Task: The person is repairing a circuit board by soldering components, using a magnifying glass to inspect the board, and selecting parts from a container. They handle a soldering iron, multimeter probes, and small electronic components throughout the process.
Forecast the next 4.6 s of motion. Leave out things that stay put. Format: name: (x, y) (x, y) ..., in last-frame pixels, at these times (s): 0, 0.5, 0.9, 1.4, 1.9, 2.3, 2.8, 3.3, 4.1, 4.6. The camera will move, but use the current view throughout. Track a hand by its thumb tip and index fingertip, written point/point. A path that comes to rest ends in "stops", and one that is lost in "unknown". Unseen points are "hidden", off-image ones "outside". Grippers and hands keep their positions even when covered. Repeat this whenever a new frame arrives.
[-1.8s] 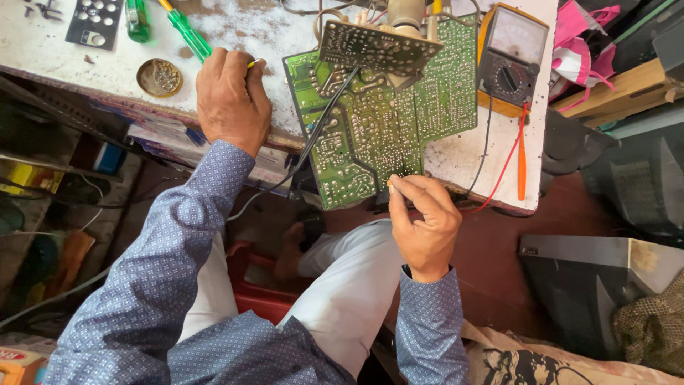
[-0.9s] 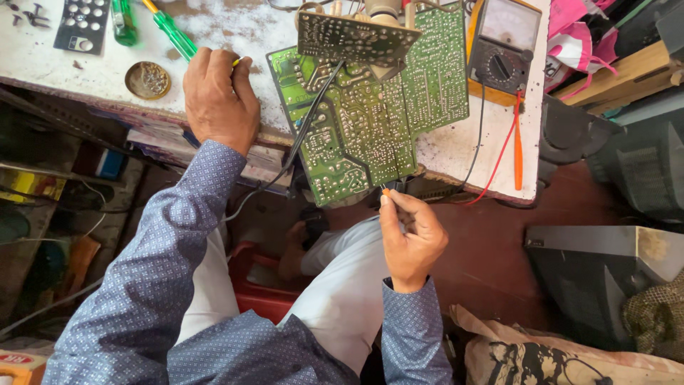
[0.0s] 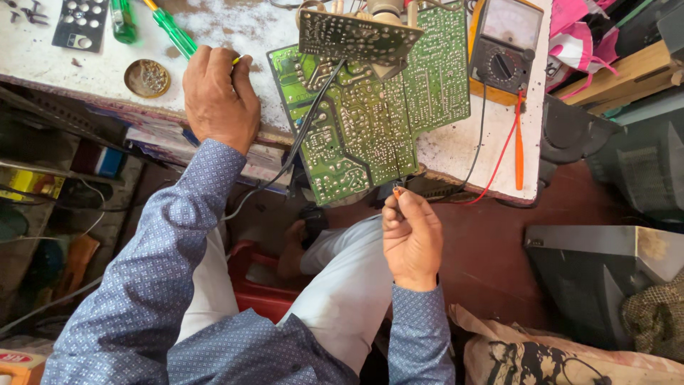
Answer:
small orange capacitor: (398, 190) (389, 193) (380, 190) (381, 190) (381, 189) (381, 186) (386, 188) (369, 232) (366, 206) (353, 230)
thin yellow needle tool: (236, 60) (236, 61) (236, 60) (236, 61) (236, 62) (238, 61) (250, 198) (333, 223) hidden hidden
left hand: (244, 60)/(233, 64) (243, 60)/(233, 64) (244, 60)/(234, 66) (244, 60)/(234, 64) (243, 60)/(233, 65) (246, 59)/(237, 63) (252, 200)/(259, 179) (335, 232)/(346, 215) (352, 237)/(356, 223) (347, 243)/(352, 226)
right hand: (407, 198)/(400, 192) (392, 198)/(394, 192) (380, 195)/(387, 190) (380, 196)/(388, 189) (380, 196)/(387, 187) (383, 193)/(388, 185) (388, 192)/(393, 185) (372, 239)/(377, 227) (367, 221)/(367, 212) (359, 239)/(364, 229)

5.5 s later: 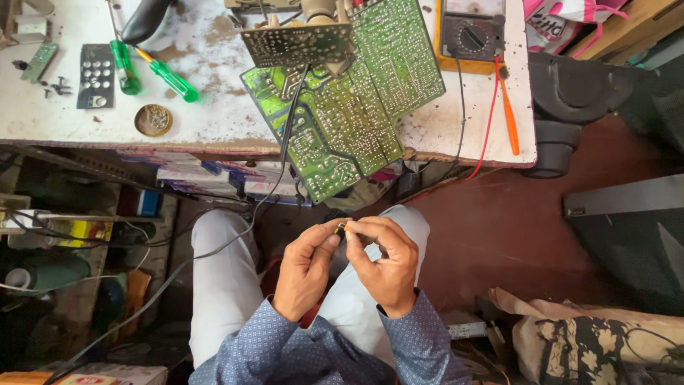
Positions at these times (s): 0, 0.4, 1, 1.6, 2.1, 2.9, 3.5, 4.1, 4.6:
small orange capacitor: (345, 226) (373, 208) (379, 172) (375, 170) (375, 166) (376, 163) (377, 163) (404, 170) hidden
thin yellow needle tool: (338, 230) (309, 212) (218, 74) (209, 69) (211, 69) (212, 69) (212, 70) (207, 69) (293, 238)
left hand: (337, 238)/(346, 222) (311, 220)/(321, 208) (220, 78)/(229, 71) (213, 73)/(216, 69) (216, 73)/(218, 70) (215, 74)/(220, 70) (216, 74)/(219, 71) (209, 73)/(213, 71) (284, 238)/(300, 224)
right hand: (349, 234)/(353, 221) (376, 215)/(379, 205) (380, 177)/(385, 167) (377, 173)/(382, 164) (376, 171)/(381, 162) (376, 169)/(381, 160) (379, 170)/(384, 162) (403, 179)/(407, 167) (307, 260)/(308, 248)

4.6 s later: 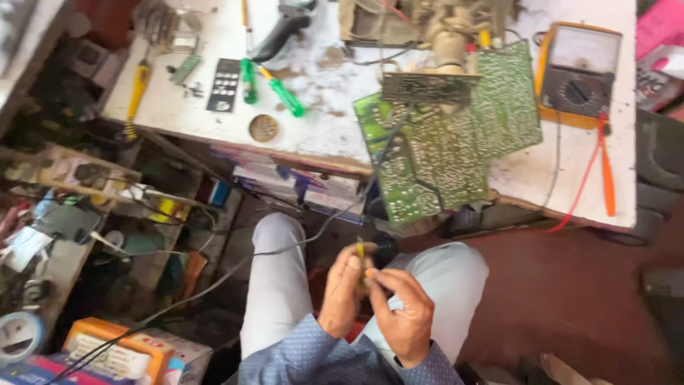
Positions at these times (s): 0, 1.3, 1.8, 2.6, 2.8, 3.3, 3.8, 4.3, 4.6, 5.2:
thin yellow needle tool: (361, 257) (514, 237) (491, 234) (494, 229) (493, 230) (491, 231) (490, 231) (488, 236) (488, 235) (536, 228)
left hand: (354, 254)/(369, 245) (377, 283)/(392, 280) (442, 238)/(452, 242) (452, 217)/(460, 222) (451, 217)/(459, 221) (450, 216)/(461, 219) (450, 216)/(460, 220) (447, 216)/(461, 213) (449, 216)/(462, 211) (421, 246)/(431, 255)
right hand: (374, 280)/(377, 269) (486, 221)/(485, 211) (471, 211)/(476, 210) (470, 206)/(475, 203) (471, 207)/(474, 203) (470, 207)/(476, 205) (470, 210)/(475, 206) (470, 210)/(478, 208) (471, 210)/(479, 207) (516, 190)/(522, 179)

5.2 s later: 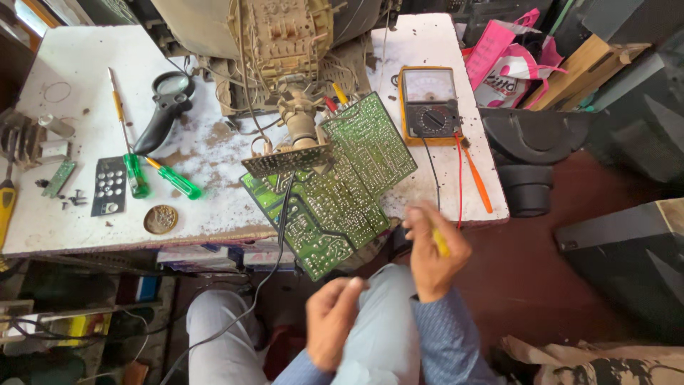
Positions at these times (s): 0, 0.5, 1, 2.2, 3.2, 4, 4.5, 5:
thin yellow needle tool: (439, 242) (397, 142) (422, 214) (401, 257) (397, 260) (425, 225) (420, 195) hidden
left hand: (352, 283)/(364, 289) (212, 272)/(226, 277) (335, 303)/(340, 301) (362, 245)/(378, 248) (362, 246)/(378, 239) (356, 301)/(366, 300) (279, 310)/(290, 304) (281, 308)/(291, 303)
right hand: (414, 212)/(416, 200) (362, 151)/(380, 129) (414, 217)/(415, 207) (380, 241)/(381, 235) (378, 243)/(382, 240) (410, 211)/(413, 204) (408, 194)/(408, 171) (372, 217)/(379, 210)

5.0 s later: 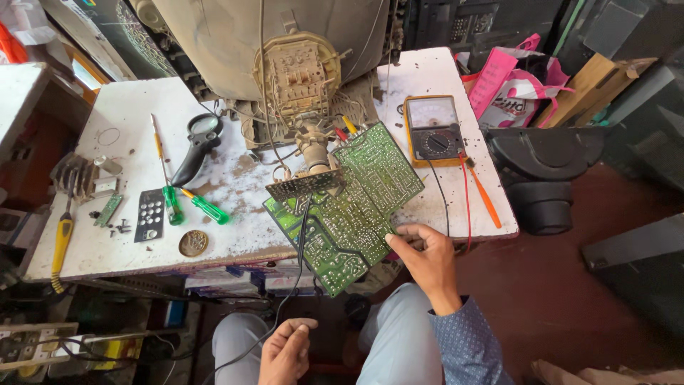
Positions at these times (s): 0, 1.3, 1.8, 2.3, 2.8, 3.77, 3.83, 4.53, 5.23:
yellow-handled soldering iron: (63, 237) (63, 237) (63, 237) (63, 237) (63, 237) hidden hidden (453, 343) (499, 349)
left hand: (303, 327)/(313, 323) (251, 311)/(260, 296) (254, 222)/(251, 213) (109, 231)/(88, 223) (117, 248)/(108, 242) unknown
right hand: (391, 236)/(397, 231) (406, 229)/(411, 227) (442, 246)/(445, 249) (454, 269)/(456, 270) (452, 272)/(457, 266) (432, 258)/(432, 254) (419, 268)/(419, 263) (451, 357)/(451, 328) (505, 330)/(488, 312)

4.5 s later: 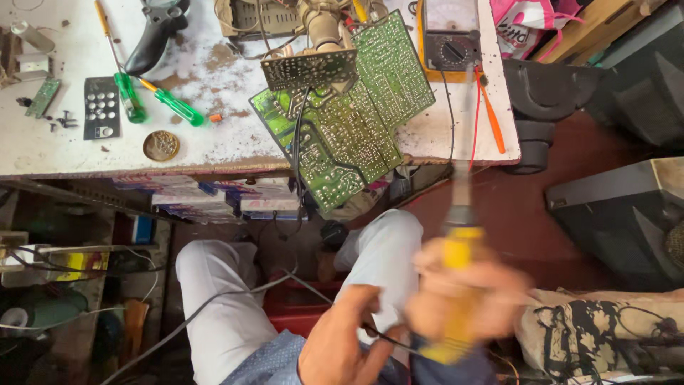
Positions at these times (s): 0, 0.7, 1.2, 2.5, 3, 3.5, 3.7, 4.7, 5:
yellow-handled soldering iron: (461, 251) (499, 254) (526, 256) (463, 231) (455, 229) (454, 229) (454, 230) (445, 229) (442, 230)
black magnifying glass: (156, 30) (156, 30) (147, 29) (396, 196) stops
left hand: (390, 331)/(374, 293) (164, 99)/(153, 90) (153, 53)/(120, 28) (403, 235)/(390, 215) stops
right hand: (447, 267)/(447, 241) (490, 243)/(475, 228) (568, 275)/(534, 247) (458, 239)/(459, 226) (450, 237)/(451, 224) (451, 240)/(454, 228) (453, 240)/(454, 227) (453, 234)/(446, 226) (450, 237)/(443, 227)

